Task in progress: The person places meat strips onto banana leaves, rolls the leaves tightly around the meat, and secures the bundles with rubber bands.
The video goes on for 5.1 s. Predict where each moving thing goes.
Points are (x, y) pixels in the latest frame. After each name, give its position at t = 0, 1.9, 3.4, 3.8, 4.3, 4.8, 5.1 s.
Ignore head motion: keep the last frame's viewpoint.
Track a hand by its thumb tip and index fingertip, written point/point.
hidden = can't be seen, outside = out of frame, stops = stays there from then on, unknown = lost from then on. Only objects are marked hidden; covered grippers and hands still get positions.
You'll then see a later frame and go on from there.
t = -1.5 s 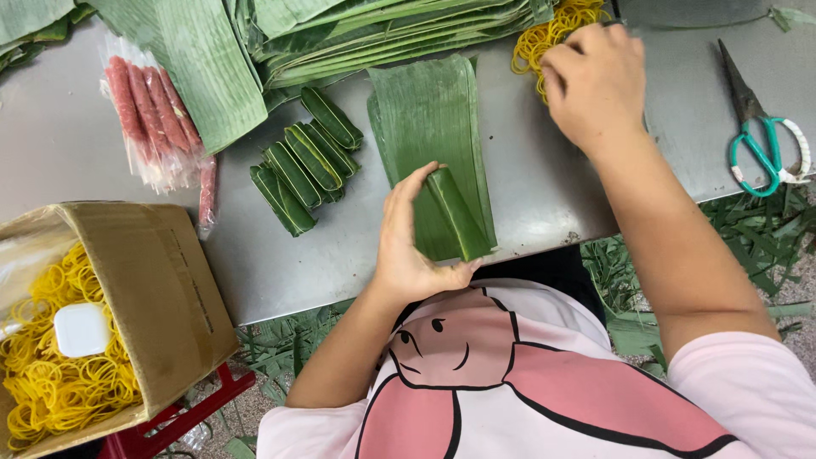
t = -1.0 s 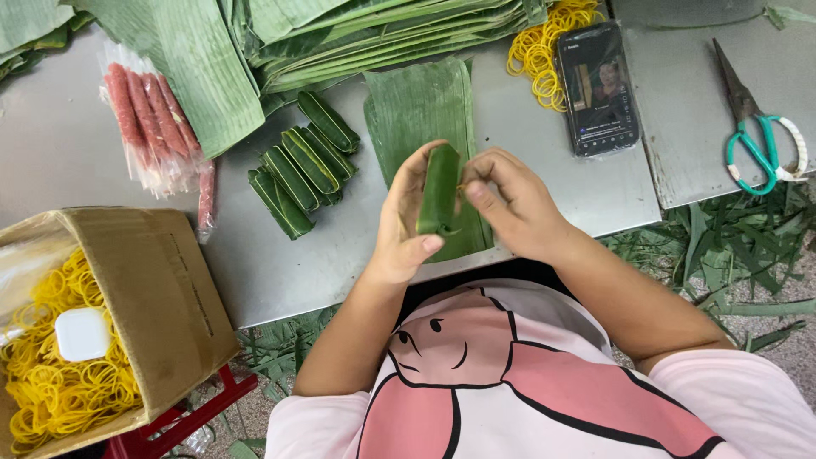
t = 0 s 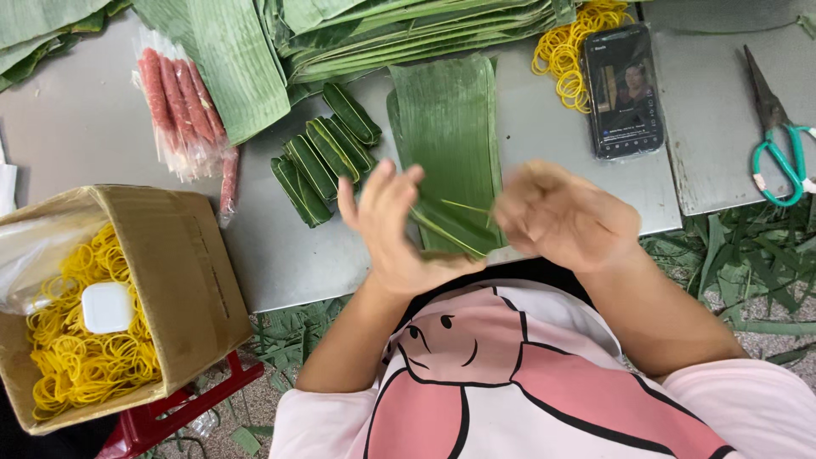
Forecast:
rolled banana leaf parcel: (449, 224) (345, 135) stops
banana leaf wrapper: hidden outside (474, 222) (462, 271) (439, 118) (455, 171) (462, 169)
plastic-wrapped meat strip: (228, 182) (228, 182) (228, 182) (228, 182) (222, 161) (278, 182) (422, 198)
left hand: (481, 248)/(396, 172) (382, 167)/(346, 120) (418, 174)/(451, 174) (470, 238)/(476, 227) (247, 173)/(237, 163) (305, 215)/(280, 177) (400, 200)/(418, 195)
right hand: (552, 210)/(506, 195) outside (478, 228)/(453, 192) (460, 202)/(475, 180) (496, 167)/(492, 139) (445, 243)/(435, 204) (467, 198)/(466, 210)

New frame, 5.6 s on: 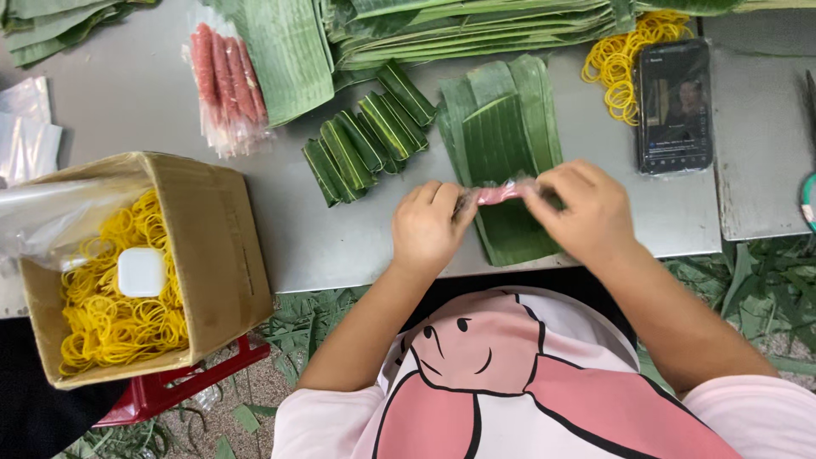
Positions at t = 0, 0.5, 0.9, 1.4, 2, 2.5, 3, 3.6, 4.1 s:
banana leaf wrapper: (504, 172) (501, 163) (495, 151) (498, 142) (497, 180) (503, 203) (504, 183) (505, 175) (497, 157)
plastic-wrapped meat strip: (496, 194) (512, 200) hidden hidden hidden hidden hidden hidden hidden
left hand: (475, 201)/(458, 201) (506, 237)/(503, 208) (497, 216)/(497, 191) (495, 186)/(489, 171) (494, 282)/(500, 251) (493, 267)/(490, 248) (499, 199)/(486, 185) (496, 193)/(489, 182) (493, 172)/(481, 157)
right hand: (527, 189)/(544, 189) (538, 231)/(525, 200) (525, 213)/(519, 192) (518, 189)/(514, 168) (515, 211)/(508, 189) (522, 263)/(510, 211) (523, 211)/(523, 185) (515, 202)/(512, 183) (510, 176)/(512, 157)

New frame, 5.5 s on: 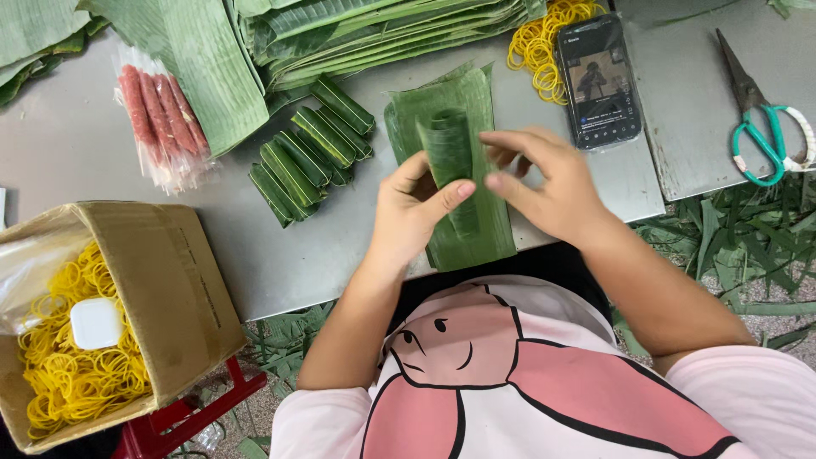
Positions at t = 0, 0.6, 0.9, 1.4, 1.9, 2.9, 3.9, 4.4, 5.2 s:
banana leaf wrapper: (451, 168) (490, 215) (469, 205) (484, 255) (492, 247) (488, 244) (444, 210) (343, 180) (454, 222)
yellow rubber band: hidden hidden hidden hidden hidden hidden (450, 202) (410, 217) (478, 238)
left hand: (471, 189)/(465, 155) (478, 269)/(467, 156) (474, 253)/(457, 162) (459, 259)/(501, 219) (485, 288)/(475, 198) (496, 281)/(481, 202) (465, 248)/(424, 158) (368, 208)/(367, 150) (486, 276)/(432, 167)
right hand: (486, 190)/(481, 138) (496, 258)/(496, 179) (481, 257)/(465, 191) (475, 262)/(470, 250) (501, 212)/(485, 196) (553, 93)/(551, 88) (488, 262)/(479, 253) (480, 302)/(474, 280) (482, 232)/(438, 200)

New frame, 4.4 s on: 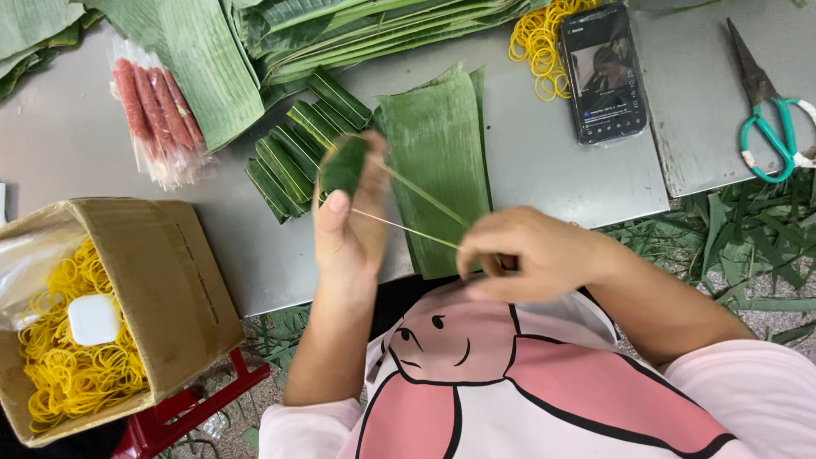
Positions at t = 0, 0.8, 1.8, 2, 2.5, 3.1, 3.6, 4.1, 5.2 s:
banana leaf wrapper: (342, 172) (455, 214) hidden hidden hidden hidden hidden hidden hidden
bunch of banana leaf parcels: (301, 144) (301, 144) (302, 154) (296, 150) (371, 190) (365, 186) (373, 189) (343, 144) (402, 213)
yellow rubber band: (411, 210) (479, 231) hidden hidden hidden hidden hidden hidden hidden
left hand: (367, 201)/(366, 142) (488, 269)/(433, 158) (283, 150)/(246, 156) (300, 143)/(245, 130) (437, 249)/(309, 158) (418, 232)/(315, 165) (431, 238)/(356, 179) (370, 154)/(296, 116) (427, 240)/(380, 179)
right hand: (481, 296)/(476, 274) (483, 224)/(439, 193) (309, 153)/(342, 94) (319, 187)/(316, 104) (436, 236)/(381, 113) (430, 243)/(379, 122) (436, 252)/(388, 123) (371, 188)/(356, 63) (439, 246)/(392, 157)

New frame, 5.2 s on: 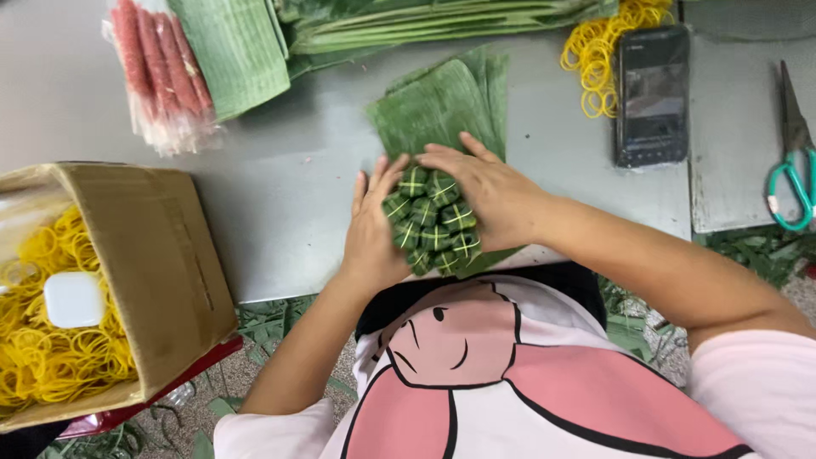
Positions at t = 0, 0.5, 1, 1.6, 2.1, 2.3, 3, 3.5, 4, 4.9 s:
bunch of banana leaf parcels: (431, 222) (322, 325) (322, 313) (318, 309) (312, 309) (320, 279) (298, 307) (308, 310) (302, 316) outside
yellow rubber band: hidden hidden hidden (624, 43) (502, 146) (455, 186) (290, 325) (337, 317) hidden hidden
left hand: (440, 245)/(403, 176) (379, 319)/(280, 329) (374, 310)/(276, 323) (373, 310)/(275, 318) (365, 305)/(250, 321) (346, 303)/(263, 300) (357, 304)/(268, 309) (361, 300)/(274, 318) (366, 307)/(248, 330) (458, 208)/(417, 133)
right hand: (451, 253)/(419, 155) (380, 318)/(274, 291) (588, 94)/(588, 83) (645, 67)/(644, 62) (301, 249)/(296, 239) (244, 332)/(239, 326) (312, 321)/(309, 315) (338, 266)/(327, 268) (363, 291)/(325, 266) outside

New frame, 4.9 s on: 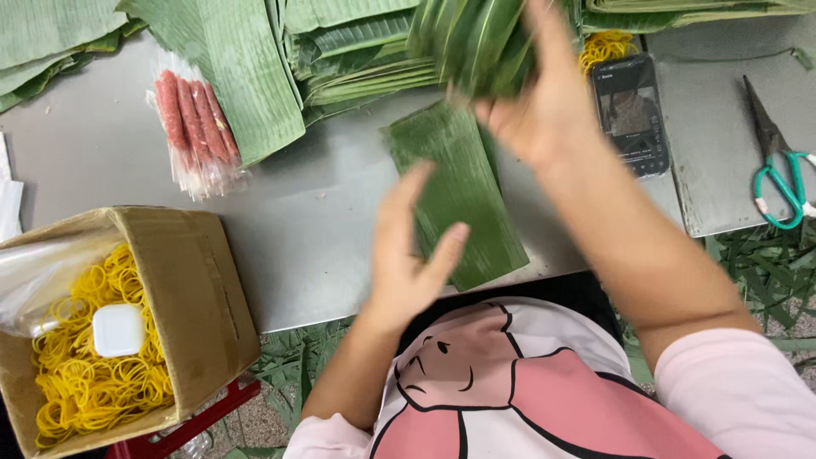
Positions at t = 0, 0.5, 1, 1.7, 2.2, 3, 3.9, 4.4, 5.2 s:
large pale banana leaf: (347, 13) (347, 13) (415, 55) (476, 93) (341, 119) (464, 65) (293, 94) (198, 110) (259, 75)
large pale banana leaf: hidden hidden hidden (513, 218) (620, 106) (538, 131) (570, 112) hidden hidden
dark banana leaf scrap: hidden hidden hidden hidden hidden (359, 176) (338, 384) hidden hidden
left hand: (464, 233)/(423, 171) (483, 297)/(496, 265) (455, 232)/(439, 190) (399, 201)/(398, 174) (392, 189)/(387, 168) (450, 246)/(444, 217) (311, 375)/(290, 369) (201, 128)/(149, 122) (324, 96)/(242, 39)

